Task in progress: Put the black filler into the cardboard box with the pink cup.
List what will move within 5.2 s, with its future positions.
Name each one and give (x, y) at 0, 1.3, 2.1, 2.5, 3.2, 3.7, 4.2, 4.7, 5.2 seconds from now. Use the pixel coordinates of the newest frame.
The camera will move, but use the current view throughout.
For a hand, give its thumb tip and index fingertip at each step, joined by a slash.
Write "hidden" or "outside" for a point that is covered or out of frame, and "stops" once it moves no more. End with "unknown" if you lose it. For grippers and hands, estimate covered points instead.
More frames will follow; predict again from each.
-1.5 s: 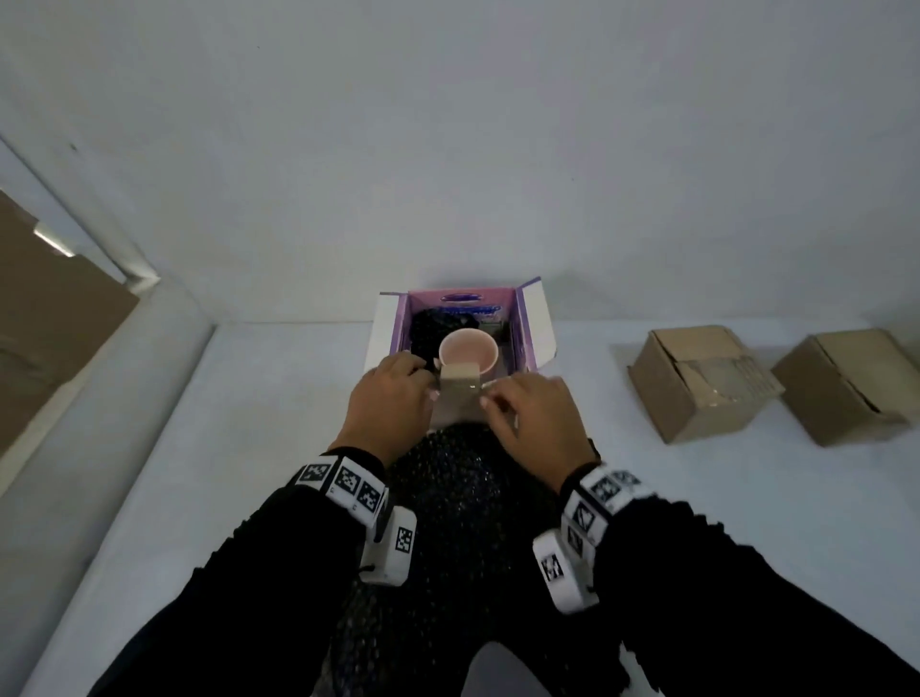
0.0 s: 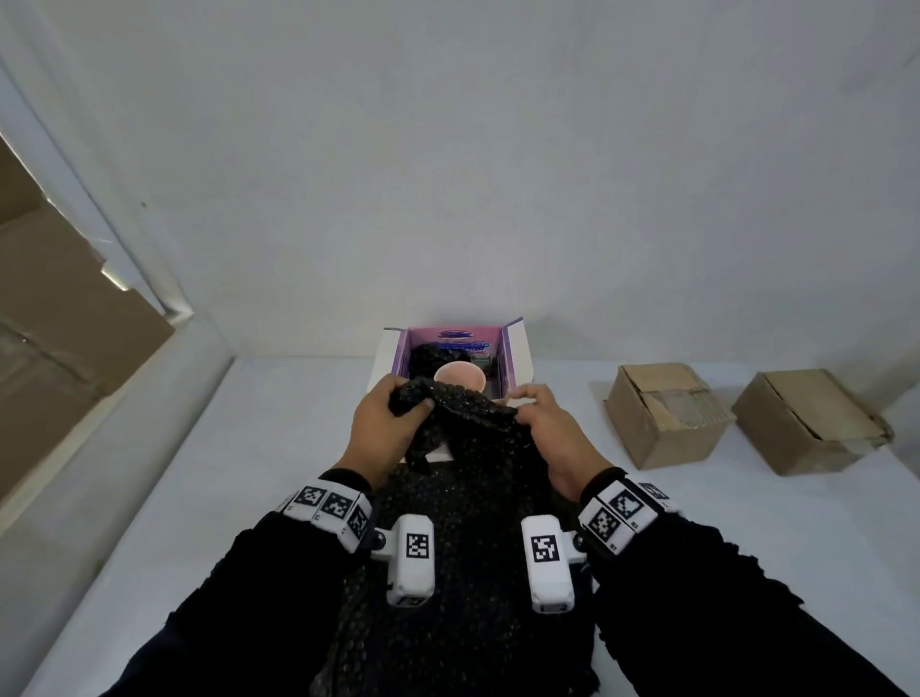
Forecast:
black bubble wrap sheet: (467, 453) (461, 330) (459, 337) (454, 337) (451, 352) stops
black bubble wrap sheet: (467, 625) (467, 625) (467, 625) (467, 625) (467, 625) (465, 583) (462, 504) (455, 465) (482, 416)
left hand: (430, 397)/(421, 400) (441, 343)/(449, 343) (436, 367)/(452, 356) (446, 377)/(453, 362) (436, 464)/(445, 444) (450, 498)/(446, 476) (438, 403)/(443, 378) (438, 427)/(432, 396) (452, 471)/(446, 441)
right hand: (516, 414)/(504, 398) (489, 344)/(485, 342) (483, 358)/(484, 364) (481, 361)/(484, 367) (473, 543)/(482, 496) (458, 485)/(461, 460) (471, 418)/(476, 408) (516, 400)/(502, 394) (539, 366)/(522, 367)

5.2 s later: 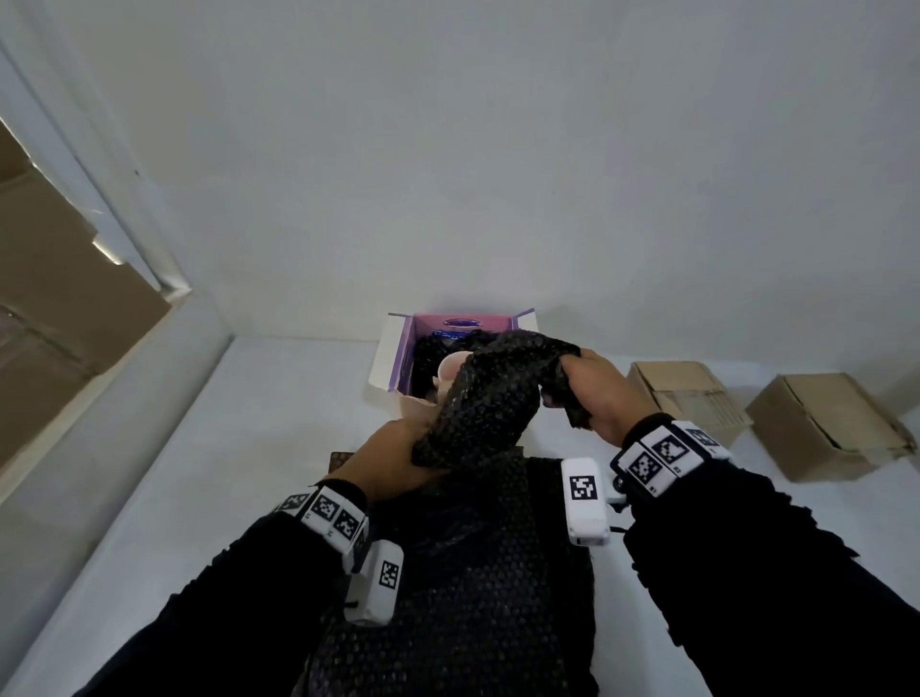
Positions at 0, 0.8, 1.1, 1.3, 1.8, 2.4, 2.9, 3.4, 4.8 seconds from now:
black bubble wrap sheet: (486, 405) (438, 380) (442, 388) (442, 372) (454, 370) (469, 343) (463, 358) (459, 332) (464, 391)
left hand: (455, 469)/(449, 436) (396, 369)/(407, 350) (387, 354)/(407, 358) (391, 336)/(413, 334) (380, 339)/(375, 295) (406, 335)/(426, 315) (418, 348)/(417, 317) (462, 390)/(461, 372) (432, 400)/(446, 381)
right hand: (552, 364)/(534, 365) (467, 457)/(463, 436) (531, 420)/(523, 416) (487, 423)/(488, 396) (517, 379)/(517, 374) (525, 325)/(503, 301) (500, 333)/(482, 320) (503, 300)/(495, 306) (483, 384)/(479, 372)

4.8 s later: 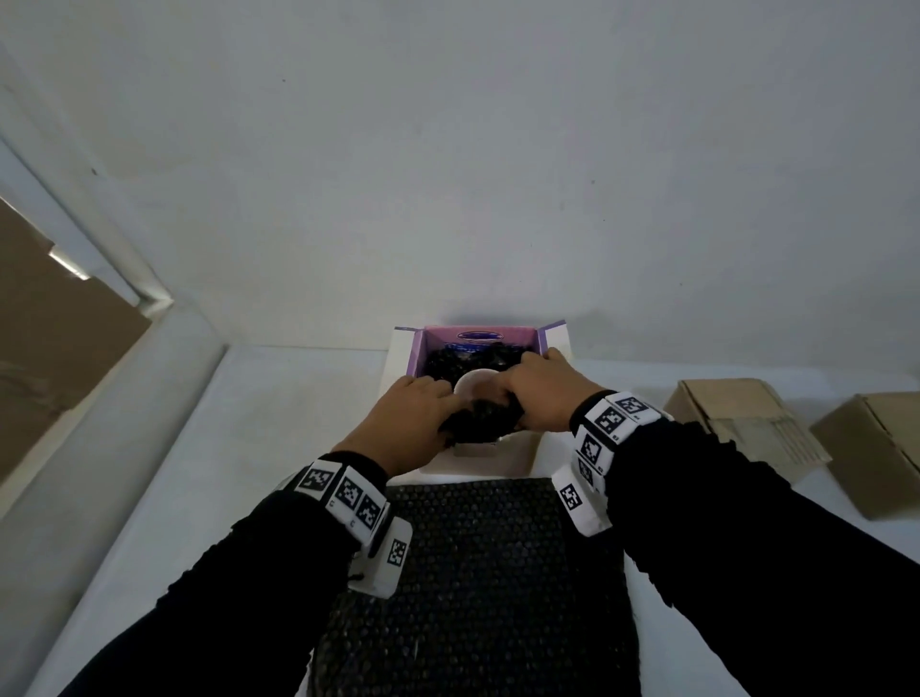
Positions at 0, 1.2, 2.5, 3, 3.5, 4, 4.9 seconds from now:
black bubble wrap sheet: (483, 417) (500, 414) (525, 427) stops
black bubble wrap sheet: (471, 589) (471, 589) (471, 589) (469, 605) (482, 563) (528, 483) (486, 319)
left hand: (447, 434)/(463, 410) (465, 424)/(482, 406) (483, 450)/(476, 445) (469, 593)/(478, 540) (474, 501)/(465, 477) (464, 505)/(464, 475) (442, 370)/(444, 341)
right hand: (506, 413)/(501, 398) (521, 387)/(504, 379) (532, 419)/(535, 414) (534, 569)/(533, 560) (498, 587)/(514, 533) (530, 500)/(543, 474) (526, 289)/(514, 267)

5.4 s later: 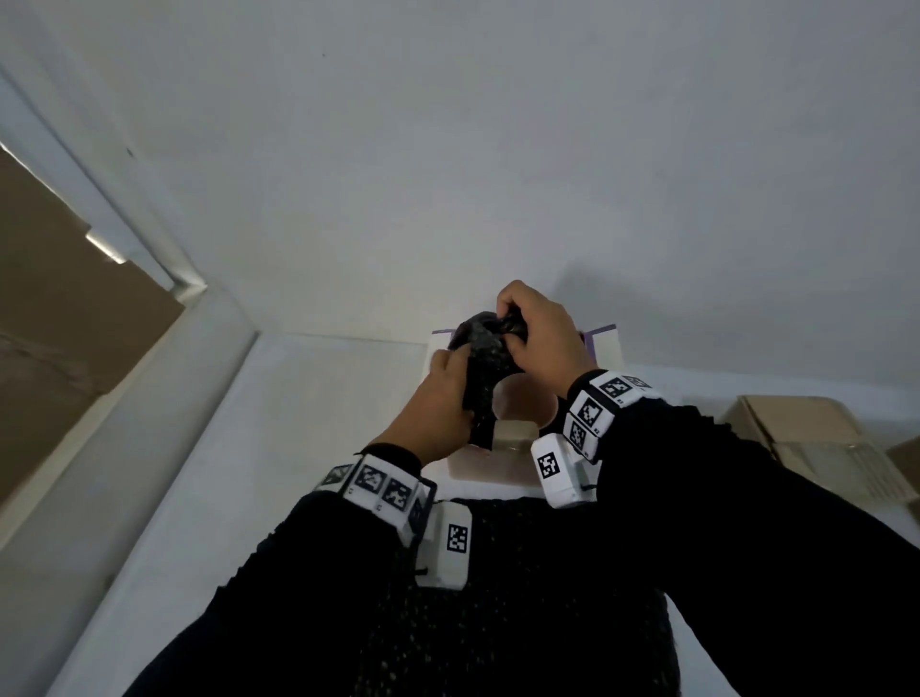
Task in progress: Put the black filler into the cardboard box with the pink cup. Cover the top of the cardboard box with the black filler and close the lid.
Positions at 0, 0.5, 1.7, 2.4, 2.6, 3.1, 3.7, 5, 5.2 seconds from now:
black bubble wrap sheet: (486, 352) (472, 391) (471, 384) (467, 390) (469, 387) (469, 387) (469, 387) hidden hidden
black bubble wrap sheet: (510, 604) (510, 604) (510, 604) (510, 604) (510, 604) (510, 604) (525, 581) (491, 303) (485, 303)
left hand: (472, 409)/(479, 355) (473, 429)/(450, 447) (474, 432)/(458, 436) (476, 444)/(460, 457) (471, 454)/(470, 458) (500, 580)/(507, 564) (489, 582)/(485, 476) (486, 386)/(466, 355) (497, 381)/(470, 338)
right hand: (516, 338)/(502, 317) (482, 383)/(467, 380) (505, 394)/(479, 393) (509, 396)/(482, 385) (533, 377)/(504, 368) (572, 572)/(585, 516) (576, 554)/(583, 526) (585, 401)/(592, 359) (585, 373)/(591, 344)

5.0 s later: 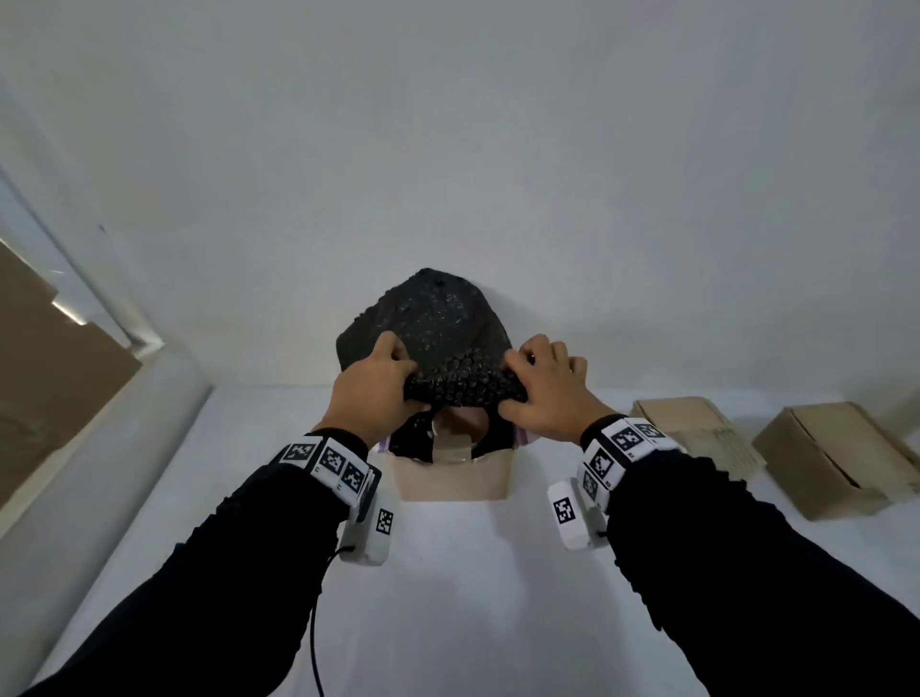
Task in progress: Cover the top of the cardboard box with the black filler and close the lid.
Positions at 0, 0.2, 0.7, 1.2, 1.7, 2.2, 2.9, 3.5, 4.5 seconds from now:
black bubble wrap sheet: (431, 342) (426, 342) (403, 370) (412, 389) (424, 388) (432, 372) (429, 375) (423, 390) (448, 403)
left hand: (426, 404)/(408, 380) (434, 397)/(408, 363) (462, 487)/(469, 474) (412, 430)/(392, 357) (413, 421)/(409, 398) (418, 456)/(421, 451) (430, 452)/(433, 436) (427, 449)/(404, 370) (435, 434)/(425, 372)
right hand: (503, 405)/(510, 374) (506, 386)/(509, 364) (485, 437)/(467, 413) (467, 430)/(483, 437) (460, 459)/(482, 440) (477, 439)/(499, 449) (485, 452)/(493, 456) (480, 401)/(468, 382) (479, 400)/(495, 399)

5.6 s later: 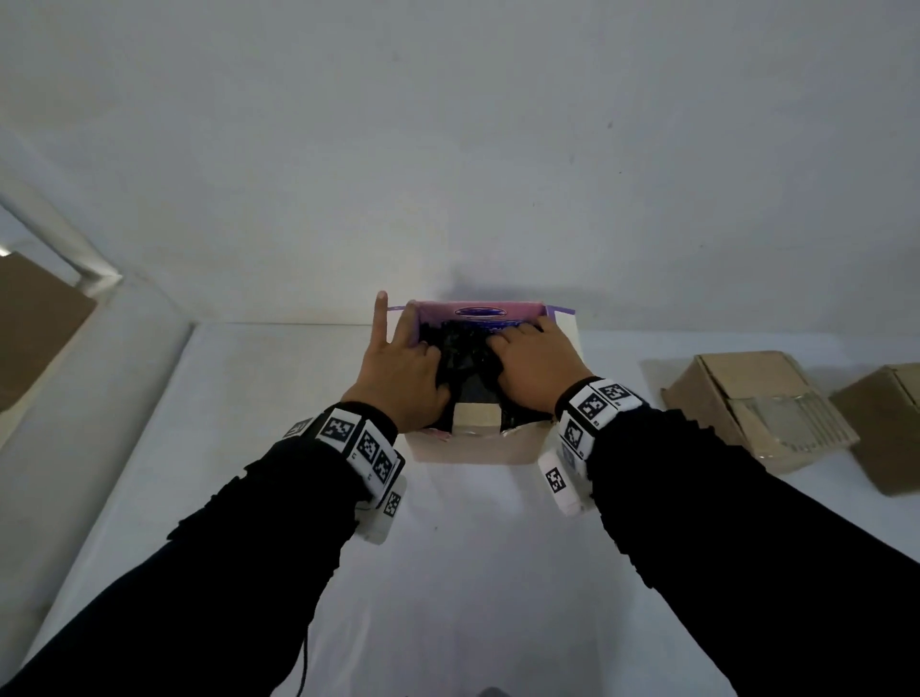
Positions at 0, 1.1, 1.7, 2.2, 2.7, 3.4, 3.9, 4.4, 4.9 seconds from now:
cardboard box with pink and purple lining: (479, 402) (479, 402) (479, 402) (479, 402) (476, 399) (479, 456) (486, 501) (487, 518) (486, 519)
left hand: (443, 383)/(420, 375) (468, 414)/(433, 366) (460, 425)/(415, 355) (479, 424)/(451, 358) (476, 435)/(469, 439) (476, 518)/(462, 518) (478, 544)/(466, 529) (455, 547)/(435, 524) (453, 553)/(413, 494)
right hand: (500, 364)/(492, 346) (508, 395)/(512, 359) (504, 418)/(497, 397) (496, 439)/(502, 423) (528, 306)/(531, 301) (532, 348)/(536, 331) (562, 385)/(531, 366) (557, 489)/(561, 476) (565, 487)/(558, 480)

